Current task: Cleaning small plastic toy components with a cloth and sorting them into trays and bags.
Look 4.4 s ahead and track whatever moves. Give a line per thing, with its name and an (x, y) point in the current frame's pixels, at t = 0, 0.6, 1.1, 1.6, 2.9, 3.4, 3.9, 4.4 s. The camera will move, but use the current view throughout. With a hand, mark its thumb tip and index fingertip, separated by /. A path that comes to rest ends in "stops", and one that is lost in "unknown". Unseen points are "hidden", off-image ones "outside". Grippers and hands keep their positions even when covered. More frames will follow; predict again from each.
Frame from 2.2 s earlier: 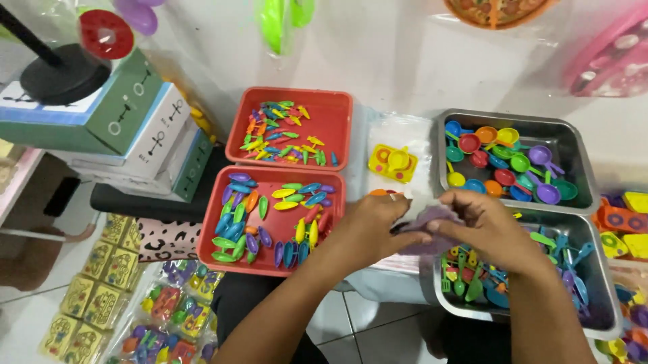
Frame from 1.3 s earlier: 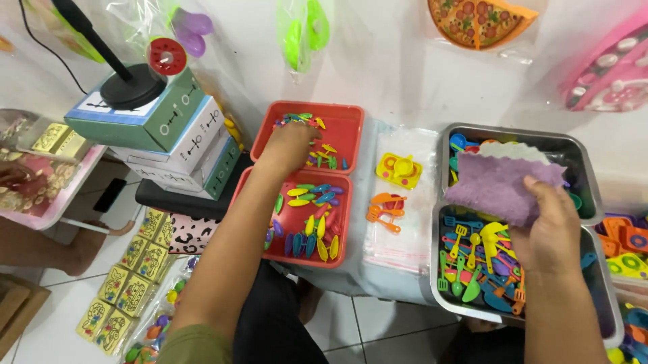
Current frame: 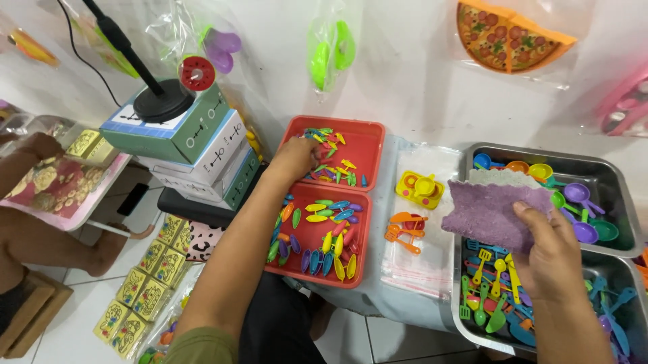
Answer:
purple and grey cloth: (496, 210) (498, 213) (497, 213) (469, 205) (438, 227) (441, 227) (443, 225) (438, 230)
left hand: (312, 162)/(314, 160) (307, 167)/(315, 148) (308, 149)/(317, 132) (438, 215)/(446, 195) (424, 206)/(431, 226) (423, 204)/(421, 236) (420, 201)/(425, 229) (428, 208)/(434, 225)
right hand: (525, 210)/(523, 199) (524, 214)/(521, 195) (523, 213)/(517, 195) (455, 224)/(467, 203) (444, 225)/(450, 219) (442, 221)/(453, 222) (446, 221)/(446, 213) (443, 223)/(446, 215)

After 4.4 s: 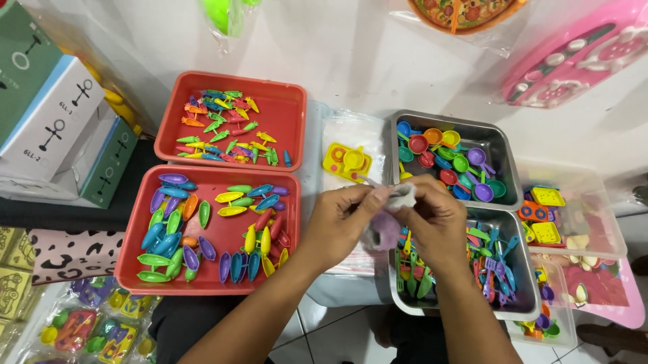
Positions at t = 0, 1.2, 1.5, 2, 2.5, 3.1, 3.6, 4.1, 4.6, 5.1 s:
purple and grey cloth: (389, 215) (400, 204) (401, 204) (395, 217) (406, 217) (403, 211) (407, 192) (437, 180) (455, 184) (439, 177)
small blue toy vegetable: hidden (413, 191) (411, 192) (406, 209) (415, 204) (406, 193) (388, 182) (363, 189) (364, 201) (364, 201)
left hand: (382, 195)/(388, 213) (373, 194)/(391, 168) (381, 203)/(397, 182) (373, 202)/(393, 190) (386, 211)/(396, 198) (389, 206)/(389, 192) (379, 191)/(376, 180) (348, 199)/(353, 186) (253, 190)/(254, 179) (177, 206)/(164, 183)
right hand: (389, 205)/(391, 195) (387, 205)/(400, 191) (393, 201)/(405, 191) (390, 216)/(400, 208) (394, 214)/(406, 210) (405, 204)/(400, 207) (429, 182)/(416, 174) (461, 175)/(465, 178) (489, 169)/(481, 167) (467, 162)/(463, 164)

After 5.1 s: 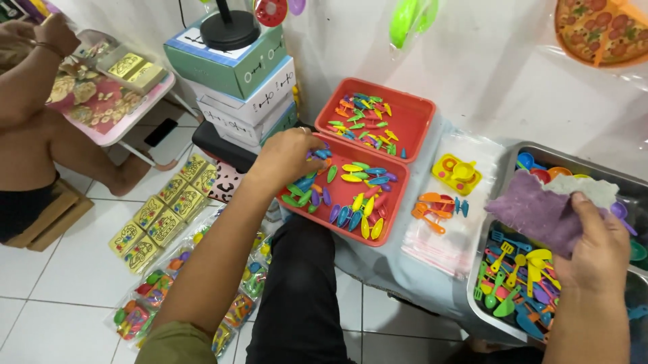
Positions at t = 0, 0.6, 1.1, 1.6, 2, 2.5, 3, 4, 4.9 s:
purple and grey cloth: (547, 208) (544, 209) (525, 202) (504, 203) (497, 209) (505, 211) (500, 216) (490, 189) (502, 212)
small green toy vegetable: hidden (310, 150) (494, 188) (490, 183) (485, 192) (481, 196) (477, 201) (479, 190) (489, 212)
left hand: (320, 167)/(317, 150) (312, 160)/(320, 144) (486, 197)/(490, 184) (496, 200)/(501, 185) (481, 205)/(496, 192) (470, 213)/(495, 205) (470, 209)/(492, 191) (482, 202)/(481, 192) (475, 210)/(498, 191)
right hand: (584, 199)/(579, 201) (578, 200)/(575, 199) (552, 205)/(539, 188) (498, 210)/(513, 186) (493, 209)/(496, 208) (503, 205)/(501, 229) (508, 213)/(497, 225) (491, 213)/(487, 204) (519, 203)/(500, 222)

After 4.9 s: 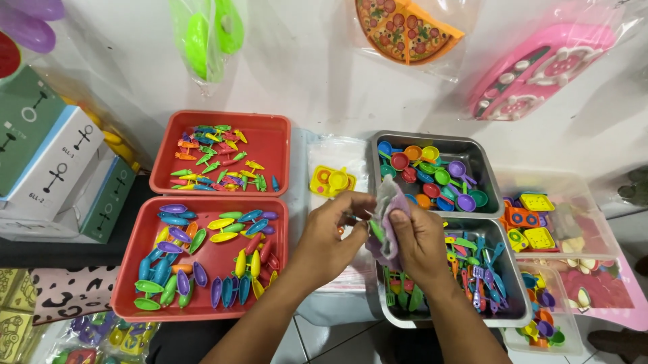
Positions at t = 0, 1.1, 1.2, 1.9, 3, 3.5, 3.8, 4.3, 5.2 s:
purple and grey cloth: (387, 220) (393, 228) (398, 222) (396, 200) (369, 208) (361, 230) (359, 228) (371, 221) (378, 219)
small green toy vegetable: (377, 230) (383, 214) (386, 211) (357, 206) (346, 247) hidden hidden hidden hidden
left hand: (364, 228)/(376, 203) (373, 233)/(387, 209) (377, 235)/(387, 209) (361, 207)/(361, 200) (361, 210)/(348, 193) (355, 202)/(363, 210) (348, 197)/(358, 208) (373, 216)/(374, 213) (380, 231)/(368, 218)
right hand: (398, 209)/(388, 229) (374, 239)/(396, 233) (386, 230)/(400, 228) (436, 183)/(400, 186) (396, 210)/(401, 178) (370, 220)/(377, 207) (376, 215)/(382, 215) (385, 204)/(393, 205) (395, 218)/(401, 215)

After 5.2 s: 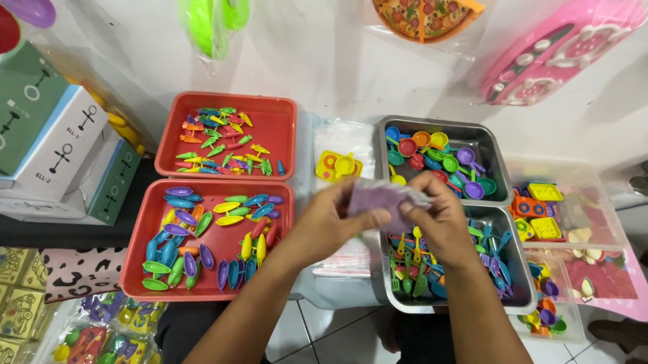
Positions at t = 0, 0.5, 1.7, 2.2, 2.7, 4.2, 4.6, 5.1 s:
purple and grey cloth: (385, 205) (382, 224) (382, 135) stops
clear plastic bag: hidden hidden (343, 237) (342, 232) (347, 228) (281, 204) (352, 160) (352, 196)
left hand: (387, 218)/(374, 204) (377, 240)/(370, 225) (324, 210)/(325, 184) (320, 211)/(332, 183) (317, 223)/(339, 203) (296, 155)/(345, 155) (271, 170)/(326, 145) (352, 205)/(342, 171)
right hand: (402, 205)/(408, 201) (401, 233)/(396, 179) (342, 238)/(344, 226) (347, 237)/(350, 225) (346, 225)/(347, 222) (338, 255)/(337, 247) (369, 235)/(372, 227) (368, 232)/(391, 179)

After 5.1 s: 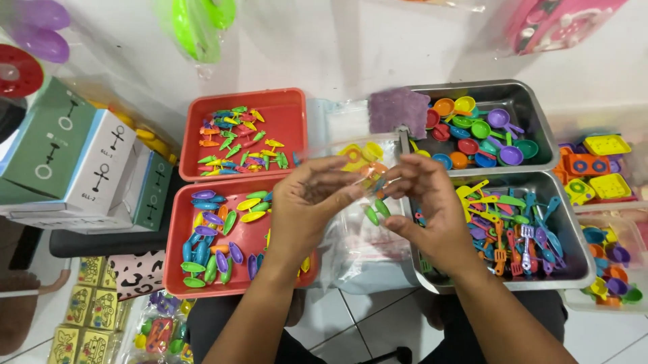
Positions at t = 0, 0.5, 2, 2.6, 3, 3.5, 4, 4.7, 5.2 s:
clear plastic bag: (359, 182) (376, 184) (336, 163) (345, 156) (357, 175) (369, 196) (365, 205) (360, 207) (358, 208)
yellow toy stove: (359, 157) (359, 157) (354, 142) (445, 102) (436, 132) (418, 145) (399, 147) (404, 157) (393, 169)
left hand: (359, 192)/(345, 157) (366, 188)/(368, 175) (315, 162)/(327, 160) (325, 154)/(338, 148) (349, 169)/(362, 167) (372, 195)/(380, 181) (372, 194)/(379, 180) (369, 192)/(378, 181) (370, 195)/(379, 187)
right hand: (379, 217)/(400, 158) (387, 196)/(424, 149) (351, 159)/(359, 145) (448, 91)/(480, 57) (459, 148)/(481, 104) (434, 154)/(456, 114) (415, 149)/(434, 107) (417, 150)/(426, 116) (397, 160)/(398, 129)

